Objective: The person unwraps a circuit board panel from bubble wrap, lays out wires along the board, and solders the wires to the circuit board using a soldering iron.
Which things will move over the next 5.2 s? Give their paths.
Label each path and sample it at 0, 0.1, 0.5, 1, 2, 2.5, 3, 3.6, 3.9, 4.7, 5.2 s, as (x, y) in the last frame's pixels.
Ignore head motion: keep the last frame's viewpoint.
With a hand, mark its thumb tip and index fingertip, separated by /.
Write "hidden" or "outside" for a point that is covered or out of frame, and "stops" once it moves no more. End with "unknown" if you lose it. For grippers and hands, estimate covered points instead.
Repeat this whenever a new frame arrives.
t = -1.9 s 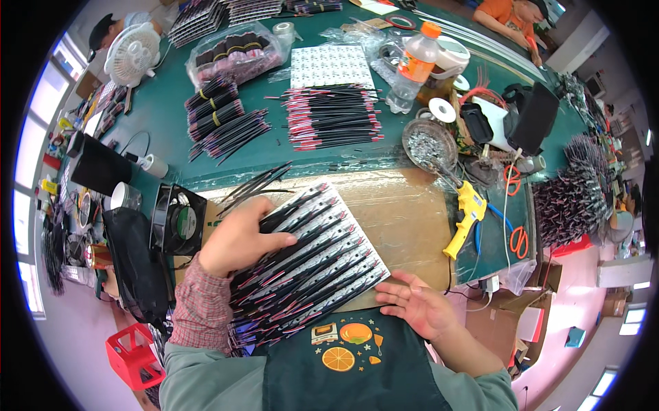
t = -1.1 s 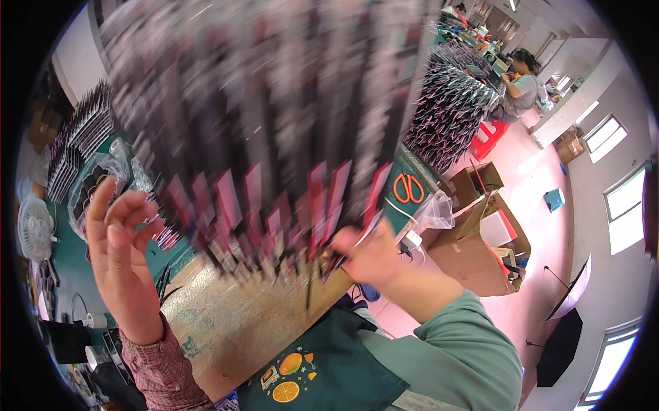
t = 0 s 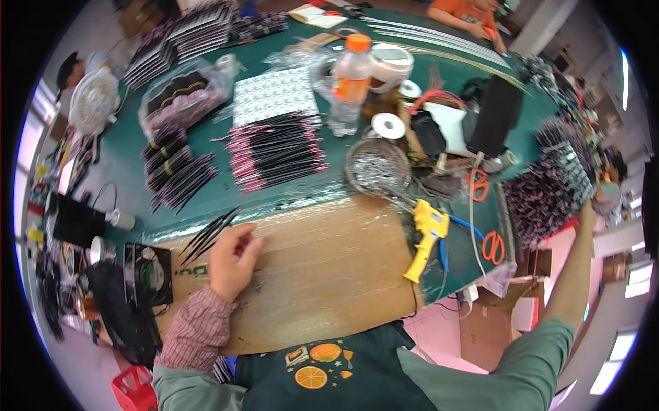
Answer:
white circuit board panel: (274, 98) (274, 98) (274, 98) (274, 98) (276, 103) (272, 102) (260, 74) (254, 39) (243, 35) (296, 227) (313, 53)
clear bubble wrap: (304, 59) (304, 59) (304, 59) (304, 59) (304, 59) (296, 60) (275, 13) outside outside (256, 73) (287, 173)
pile of red-tipped black wires: (275, 150) (275, 150) (275, 150) (271, 154) (233, 176) stops
single red-tipped black wire: hidden hidden hidden hidden (282, 125) (280, 121) (264, 99) (223, 113) (229, 135) stops
left hand: (258, 244)/(252, 229) (261, 244)/(254, 230) (278, 249)/(275, 238) (281, 250)/(279, 238) (284, 252)/(282, 244) unknown
right hand: (587, 195)/(583, 199) (599, 182)/(607, 195) (385, 88)/(382, 49) (263, 136)/(278, 118) (303, 107)/(312, 101) (300, 103)/(308, 101) (290, 54)/(291, 58) (294, 28)/(302, 28) (309, 7)/(312, 12) (375, 180)/(380, 171) (454, 47)/(431, 38)

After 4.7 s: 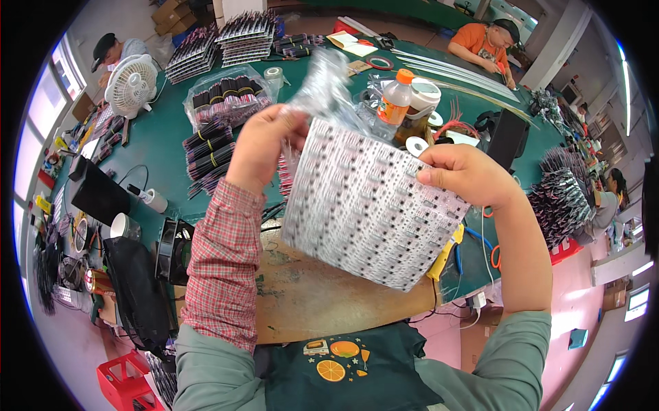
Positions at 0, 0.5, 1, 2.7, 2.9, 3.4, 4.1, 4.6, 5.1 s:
white circuit board panel: (371, 203) (399, 83) (398, 179) (365, 251) (365, 251) (340, 263) (342, 269) (352, 277) (339, 267)
clear bubble wrap: (324, 87) (333, 178) (198, 55) (414, 229) (489, 237) (505, 205) stops
yellow soldering gun: (449, 245) (449, 245) (449, 245) (449, 245) (449, 245) (449, 245) (445, 232) (472, 218) (444, 204)
left hand: (302, 112)/(306, 120) (285, 129)/(290, 131) (166, 58)/(170, 53) (399, 255)/(413, 230) (382, 278)/(408, 249) (319, 262)/(317, 233) (340, 251)/(343, 227) (397, 299)/(397, 265) (367, 303)/(381, 288)
right hand: (421, 179)/(421, 176) (480, 89)/(465, 81) (462, 194)/(459, 190) (421, 225)/(411, 205) (498, 220)/(496, 217) (510, 212)/(527, 203) (438, 252)/(456, 251) (465, 241)/(469, 233) (450, 227)/(440, 213)

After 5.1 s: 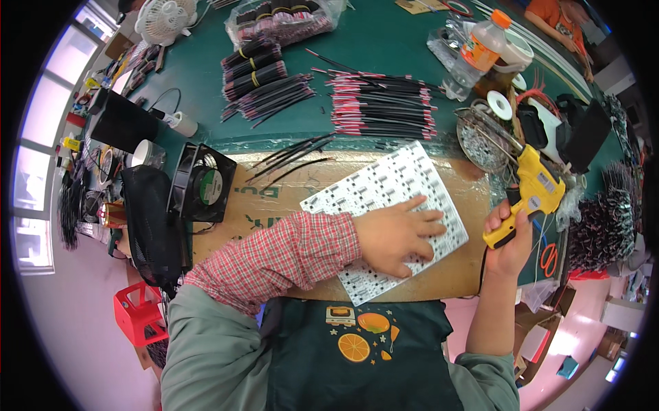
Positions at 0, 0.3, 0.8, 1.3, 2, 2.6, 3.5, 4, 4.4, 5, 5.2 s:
yellow soldering gun: (536, 187) (506, 191) (502, 191) (504, 190) (522, 195) (519, 193) (520, 195) (524, 200) (520, 197) stops
pile of red-tipped black wires: (382, 105) (382, 105) (382, 105) (382, 105) (404, 115) (413, 105) stops
pile of purple-tipped black wires: (271, 99) (271, 99) (271, 99) (271, 99) (271, 99) (271, 99) (271, 99) (271, 99) (297, 110) (324, 108) (324, 108)
bundle of black wires: (254, 80) (254, 80) (256, 79) (272, 89) (274, 92) (274, 92) (274, 92) (274, 92) (284, 89) (309, 88) (309, 88)
left hand: (409, 272)/(428, 258) (391, 180)/(391, 165) (282, 76)/(268, 67) (300, 84)/(285, 76) (388, 140)/(411, 94) (421, 125)/(434, 87) (304, 46)/(313, 45) (372, 97)/(375, 83) (305, 110)/(277, 80) (297, 87)/(274, 72) (254, 112)/(251, 111)
right hand: (522, 212)/(513, 190) (484, 218)/(482, 200) (477, 219)/(477, 211) (476, 217)/(478, 207) (489, 219)/(489, 208) (486, 218)/(488, 208) (485, 218)/(488, 207) (490, 221)/(494, 213) (485, 223)/(490, 215) stops

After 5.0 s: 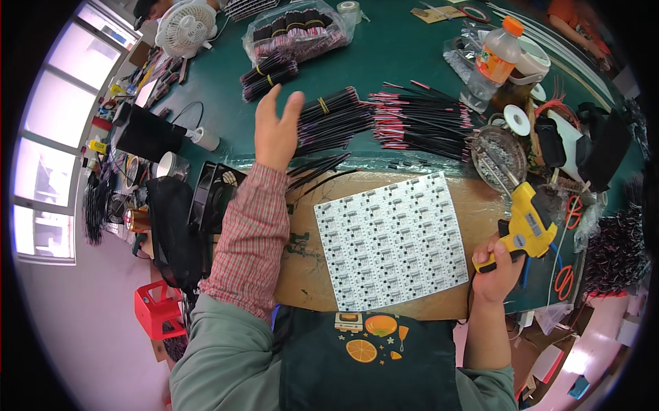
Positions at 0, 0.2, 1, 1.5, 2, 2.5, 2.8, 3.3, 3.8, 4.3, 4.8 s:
yellow soldering gun: (527, 224) (527, 223) (522, 221) (539, 216) (531, 207) (526, 212) stops
bundle of black wires: (268, 70) (268, 70) (268, 70) (279, 67) (284, 77) (308, 74) (350, 74) (402, 186) (428, 176) (443, 177) (342, 134)
bundle of black wires: (324, 106) (324, 106) (337, 100) (326, 105) stops
small bunch of loose black wires: (317, 170) (314, 168) (335, 157) (335, 157) (335, 157) (335, 157) (335, 157) (335, 157) (335, 157) (335, 157) hidden
yellow rubber band: hidden hidden hidden hidden hidden hidden (354, 71) (402, 183) (432, 169) (508, 98) (615, 198)
left hand: (310, 106)/(289, 90) (270, 132)/(269, 129) (338, 100)/(323, 80) (289, 81)/(263, 62) (280, 95)/(277, 74) (300, 83)/(296, 67) (353, 22)/(375, 57) (402, 128)/(429, 161) (451, 208)/(448, 185) (428, 228)/(438, 189) (338, 151)/(332, 119)
right hand: (497, 245)/(502, 234) (499, 245)/(501, 232) (494, 243)/(498, 235) (518, 236)/(514, 228) (524, 220)/(511, 217) (516, 261)/(534, 240) (466, 233)/(476, 211) (419, 195)/(422, 186) (453, 168)/(457, 164) (522, 110)/(524, 104) (613, 199)/(613, 201)

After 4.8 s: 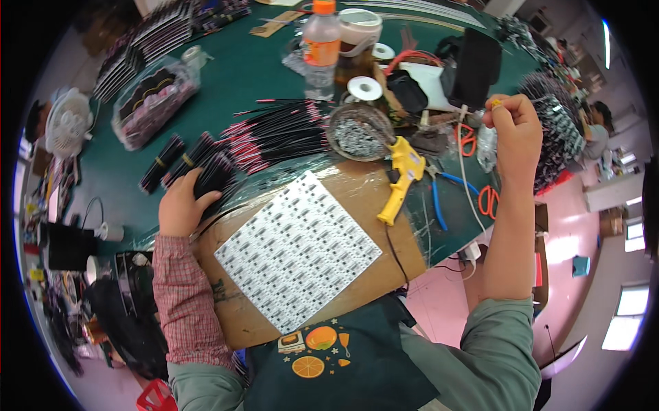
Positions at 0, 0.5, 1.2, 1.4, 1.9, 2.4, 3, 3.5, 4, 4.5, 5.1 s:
bundle of black wires: (162, 163) (162, 163) (168, 156) (170, 157) (169, 148) (268, 199) (278, 212) (303, 260) (185, 162) (196, 172) hidden
yellow rubber band: (496, 104) (511, 158) hidden hidden hidden hidden hidden hidden hidden hidden hidden
yellow rubber band: (161, 162) (161, 162) (164, 153) (165, 149) (168, 140) (266, 198) (275, 186) (279, 118) (499, 154) hidden hidden
left hand: (215, 196)/(199, 170) (207, 192)/(192, 168) (169, 158)/(158, 153) (171, 158)/(161, 155) (147, 136)/(171, 129) (283, 187)/(283, 186) (308, 221)/(294, 194) (327, 287)/(328, 251) (184, 175)/(177, 152) (185, 182)/(174, 162) (219, 212)/(211, 188)
right hand: (494, 106)/(496, 108) (513, 159)/(512, 153) (517, 224)/(518, 222) (510, 231)/(509, 230) (480, 181)/(481, 170) (293, 205)/(293, 196) (295, 173)/(291, 166) (295, 129)/(298, 122) (497, 160)/(499, 158) (514, 229)/(515, 231) (431, 188)/(431, 187)

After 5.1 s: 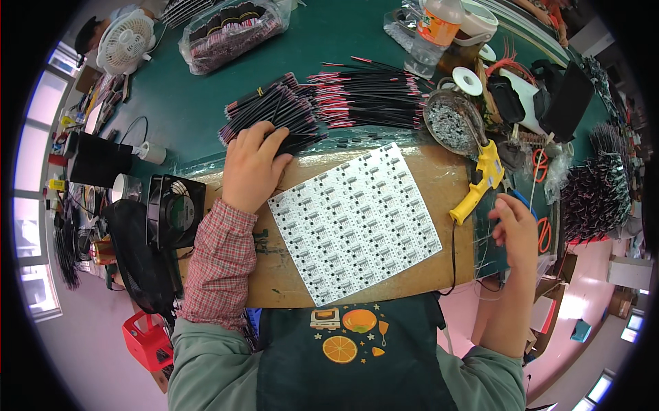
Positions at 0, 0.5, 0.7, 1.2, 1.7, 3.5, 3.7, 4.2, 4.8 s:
yellow soldering gun: (488, 172) (487, 170) (490, 171) (508, 153) (402, 197) (341, 230) (340, 230) (340, 233) (346, 234)
single purple-tipped black wire: hidden hidden hidden hidden (271, 152) (268, 206) stops
left hand: (285, 159)/(284, 131) (268, 153)/(271, 137) (267, 155)/(268, 146) (286, 159)/(289, 147) (258, 189)/(263, 170) (261, 215)/(262, 207) stops
right hand: (502, 202)/(500, 201) (470, 192)/(479, 207) (482, 192)/(487, 198) (505, 187)/(498, 166) (418, 240)/(404, 194) (348, 271)/(352, 247) (348, 273)/(350, 242) (354, 282)/(351, 251) (354, 280)/(356, 255)

